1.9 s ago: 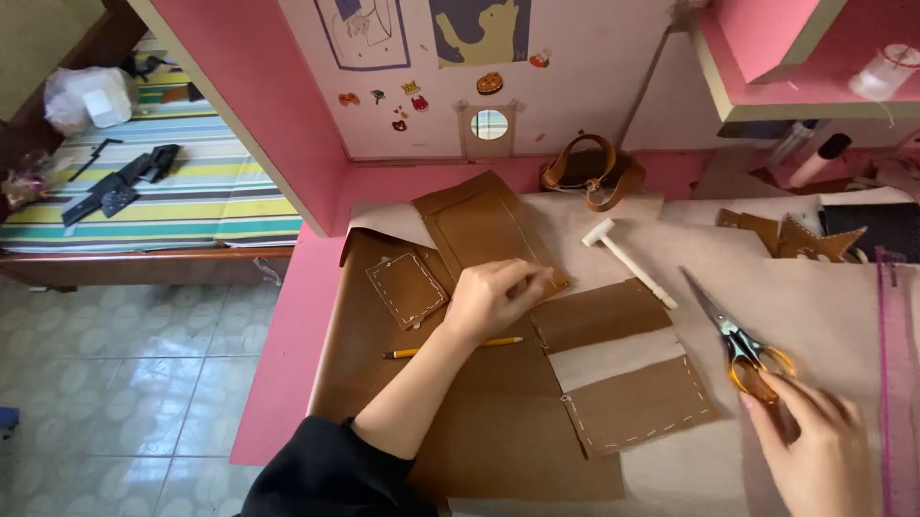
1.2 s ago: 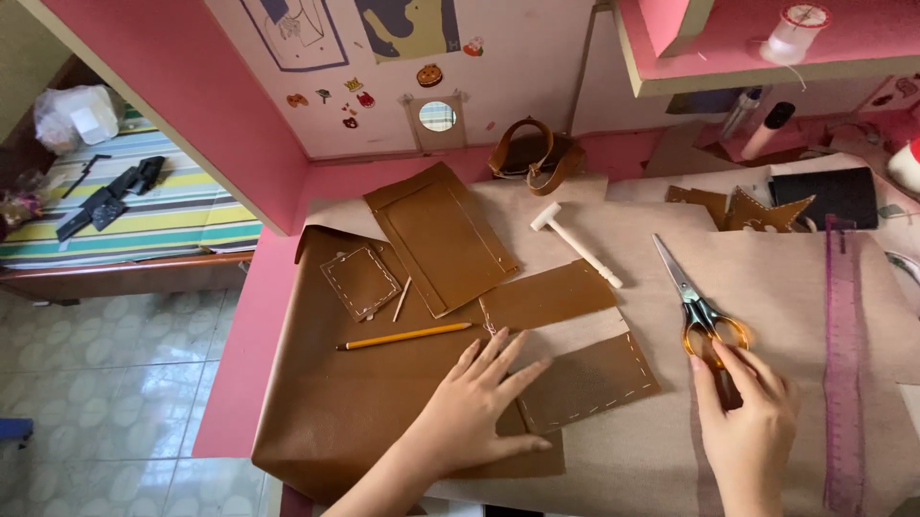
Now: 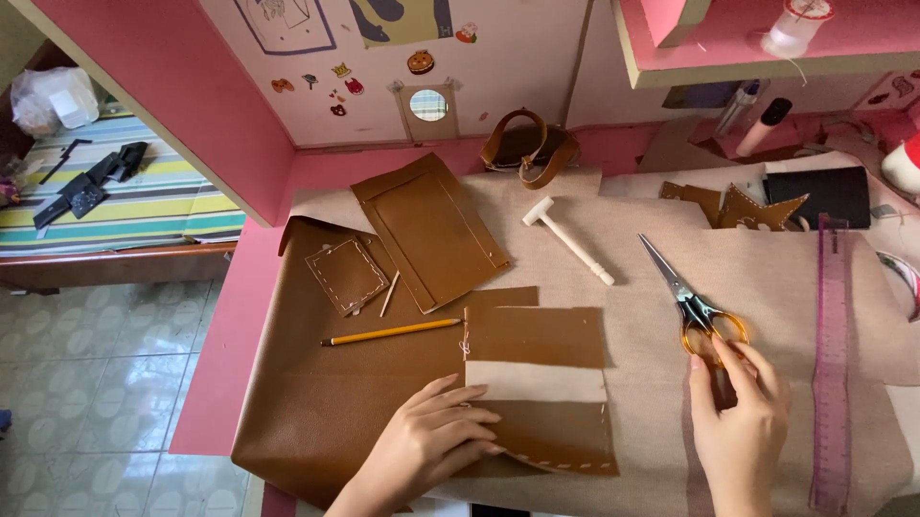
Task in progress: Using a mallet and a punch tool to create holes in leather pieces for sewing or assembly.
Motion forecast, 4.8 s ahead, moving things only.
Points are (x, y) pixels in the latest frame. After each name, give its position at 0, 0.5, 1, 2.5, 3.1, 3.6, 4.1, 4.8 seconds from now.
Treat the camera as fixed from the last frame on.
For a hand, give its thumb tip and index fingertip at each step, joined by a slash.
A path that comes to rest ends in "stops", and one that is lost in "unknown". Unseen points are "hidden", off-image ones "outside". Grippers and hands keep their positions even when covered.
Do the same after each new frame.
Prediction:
stitched leather wallet panel with beige middle strip: (538, 385) (530, 389) (530, 380) (540, 368) (540, 368) (540, 368) (541, 367) (549, 367)
slim metal punch tool: hidden hidden hidden (848, 308) (856, 310) (885, 357) (910, 397) (568, 255)
pink transparent ruler: (832, 359) (832, 359) (832, 359) (795, 424) (787, 415) (814, 380) (788, 353) (788, 353)
large brown leather sheet with beige backing: (647, 373) (647, 373) (647, 373) (755, 364) (760, 358) (702, 348) (642, 361) (642, 361)
left hand: (494, 448)/(489, 436) (506, 429)/(508, 372) (493, 397)/(498, 349) (760, 341)/(759, 319) (760, 340)/(761, 314) (868, 418)/(857, 340) (654, 432)/(654, 408) (488, 280)/(480, 280)
right hand: (698, 364)/(715, 342) (695, 361)/(716, 336) (875, 403)/outside (844, 341)/(868, 361) (860, 350)/(888, 346) unknown

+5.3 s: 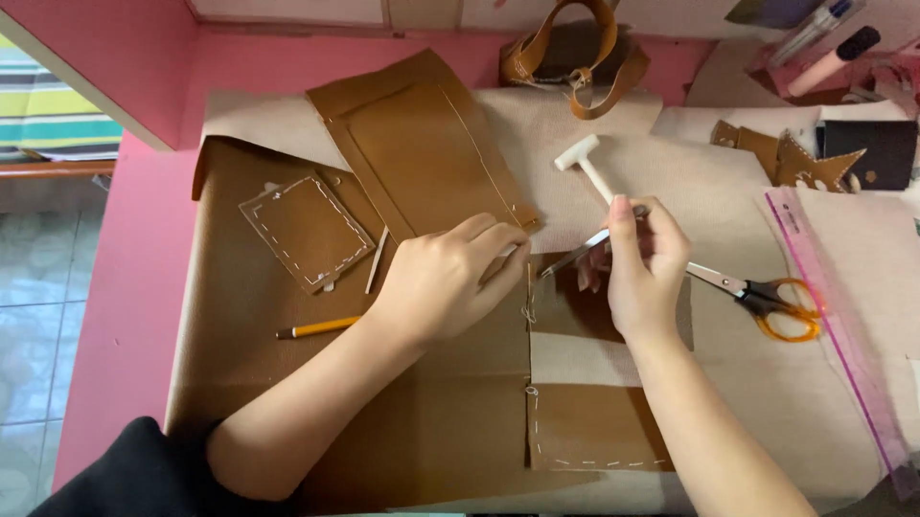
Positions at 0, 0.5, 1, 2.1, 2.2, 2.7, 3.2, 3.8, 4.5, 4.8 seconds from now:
stitched leather wallet panel with beige middle strip: (597, 362) (599, 365) (607, 374) (641, 404) (632, 383) (582, 414) (581, 415) (579, 397) stops
slim metal punch tool: (589, 244) (657, 215) (796, 421) hidden hidden (622, 299) (719, 314) (620, 296) stops
left hand: (520, 249)/(515, 243) (541, 312)/(548, 246) (530, 325)/(541, 254) (547, 334)/(568, 343) (554, 357)/(567, 335) (529, 315)/(540, 268) (518, 331)/(503, 306) (515, 321)/(507, 297) (516, 323)/(525, 288) (515, 323)/(520, 294)
right hand: (626, 201)/(607, 230) (731, 190)/(688, 213) (856, 346)/(776, 387) (724, 398)/(798, 498) (716, 366)/(827, 430) (578, 339)/(623, 311) (816, 300)/(771, 320) (691, 271)/(639, 290) (670, 274)/(629, 294) (663, 272)/(628, 294)

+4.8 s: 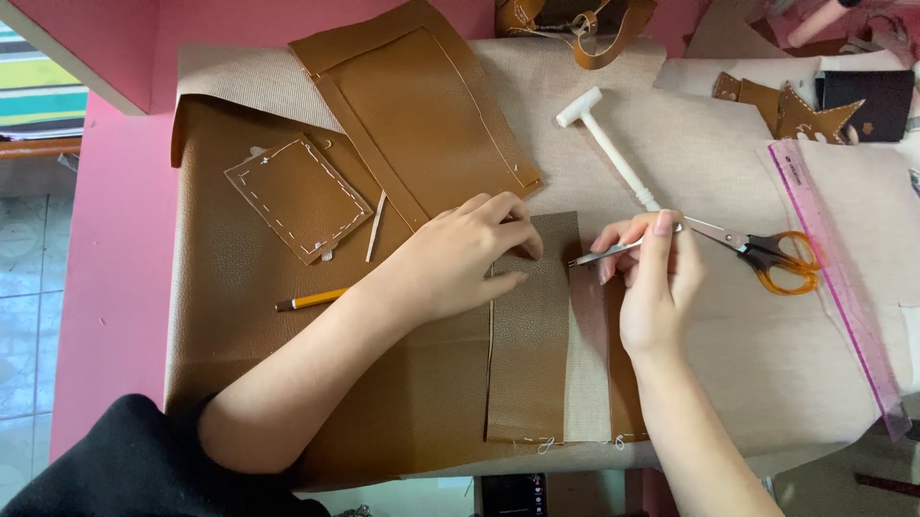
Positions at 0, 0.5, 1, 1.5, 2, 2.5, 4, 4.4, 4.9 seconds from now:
stitched leather wallet panel with beige middle strip: (585, 353) (587, 356) (590, 358) (589, 358) (589, 359) (589, 359) (600, 360) stops
slim metal punch tool: (618, 248) (631, 225) (626, 230) (627, 232) (627, 233) (621, 233) (721, 224) (725, 230) (717, 230)
left hand: (519, 280)/(522, 250) (521, 284)/(523, 256) (524, 281)/(529, 258) (527, 280)/(534, 257) (528, 280)/(534, 258) (528, 281)/(533, 258) (543, 287)/(532, 264) (549, 283)/(545, 271) (533, 282)/(543, 268)
right hand: (668, 218)/(632, 244) (599, 226)/(612, 212) (625, 219)/(626, 196) (625, 222)/(619, 204) (624, 225)/(621, 205) (618, 228)/(613, 207) (757, 207)/(731, 222) (789, 223)/(742, 231) (784, 222)/(733, 231)

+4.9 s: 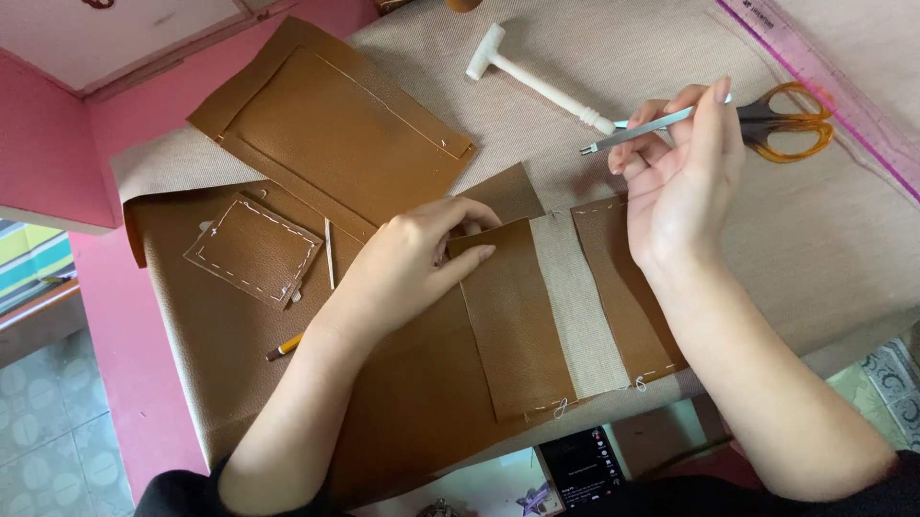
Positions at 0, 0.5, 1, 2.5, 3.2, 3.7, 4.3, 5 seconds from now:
slim metal punch tool: (654, 125) (645, 137) (597, 164) (543, 195) (551, 190) (557, 188) stops
left hand: (485, 252)/(491, 234) (480, 252)/(485, 223) (494, 268)/(483, 227) (473, 265)/(469, 230) (474, 266)/(472, 232) (477, 272)/(472, 243) (467, 247)/(461, 229) (466, 247)/(462, 230)
right hand: (721, 87)/(676, 118) (720, 85)/(667, 121) (665, 106)/(615, 139) (590, 145)/(562, 181) (584, 150)/(564, 185) (595, 144)/(572, 179) (608, 142)/(574, 173) (613, 141)/(575, 171)

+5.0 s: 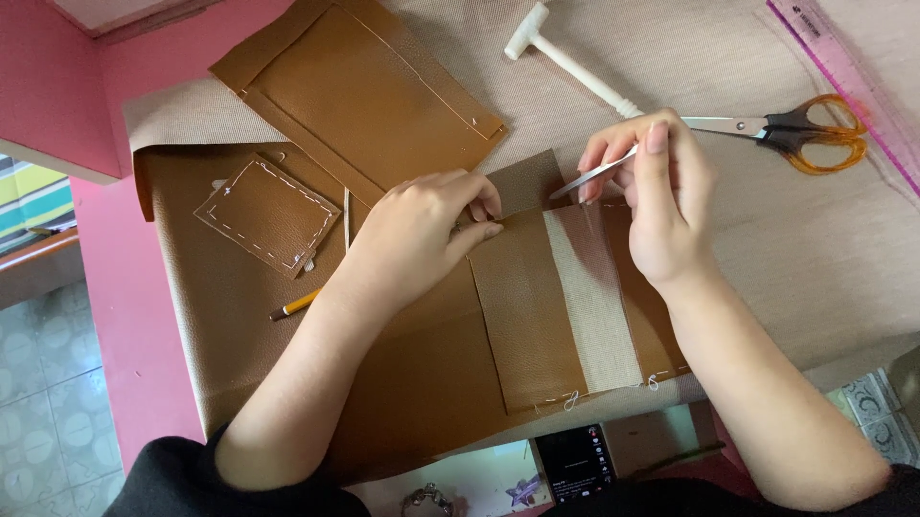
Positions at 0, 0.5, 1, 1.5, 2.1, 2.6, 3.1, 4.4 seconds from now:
slim metal punch tool: (601, 169) (601, 170) (586, 187) (582, 192) (588, 185) (574, 187) (587, 182) (581, 181)
left hand: (492, 231)/(491, 213) (500, 248)/(497, 220) (493, 240)/(489, 212) (494, 240)/(493, 215) (497, 241)/(496, 216) stops
right hand: (665, 132)/(617, 162) (667, 131)/(616, 163) (628, 150)/(593, 182) (620, 157)/(587, 187) (575, 177)/(560, 193) (564, 184)/(555, 186) (576, 177)/(563, 190) (570, 177)/(556, 192)

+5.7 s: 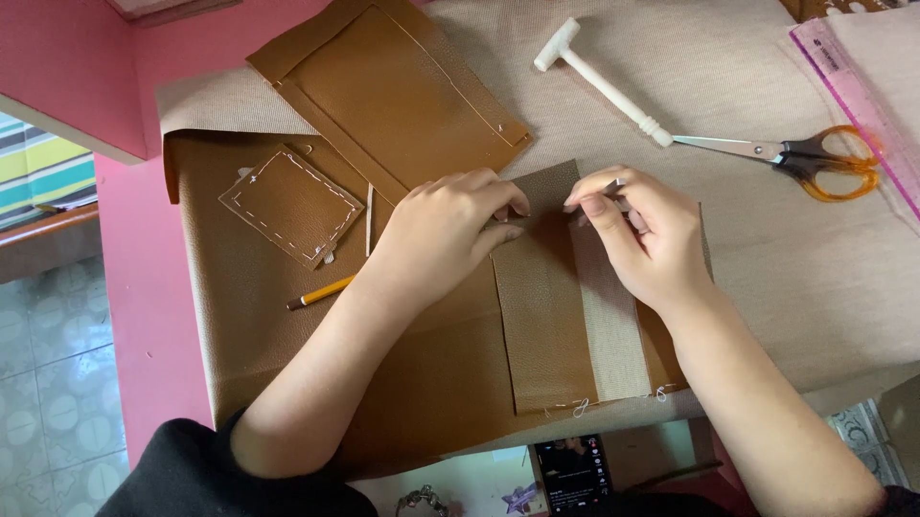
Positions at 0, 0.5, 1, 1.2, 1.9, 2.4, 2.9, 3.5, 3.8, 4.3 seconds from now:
slim metal punch tool: (602, 194) (610, 190) (603, 192) (603, 191) (593, 199) (573, 209) (565, 209) (575, 205) stops
white mallet: (599, 82) (599, 82) (599, 82) (599, 82) (599, 82) (599, 82) (600, 83) (823, 214) (875, 224) outside
left hand: (514, 235)/(513, 215) (515, 232)/(514, 213) (514, 233)/(515, 214) (514, 233)/(515, 213) (570, 230)/(584, 172) (566, 220)/(568, 199) (566, 219)/(567, 197) (566, 222)/(566, 214) (567, 225)/(568, 211) (565, 224)/(563, 220)
right hand: (587, 193)/(577, 203) (596, 187)/(583, 200) (587, 188)/(574, 200) (585, 193)/(576, 204) (576, 204)/(565, 209) (581, 229)/(569, 187) (632, 124)/(641, 114) (901, 298)/(899, 263) (918, 317)/outside outside/(900, 385)

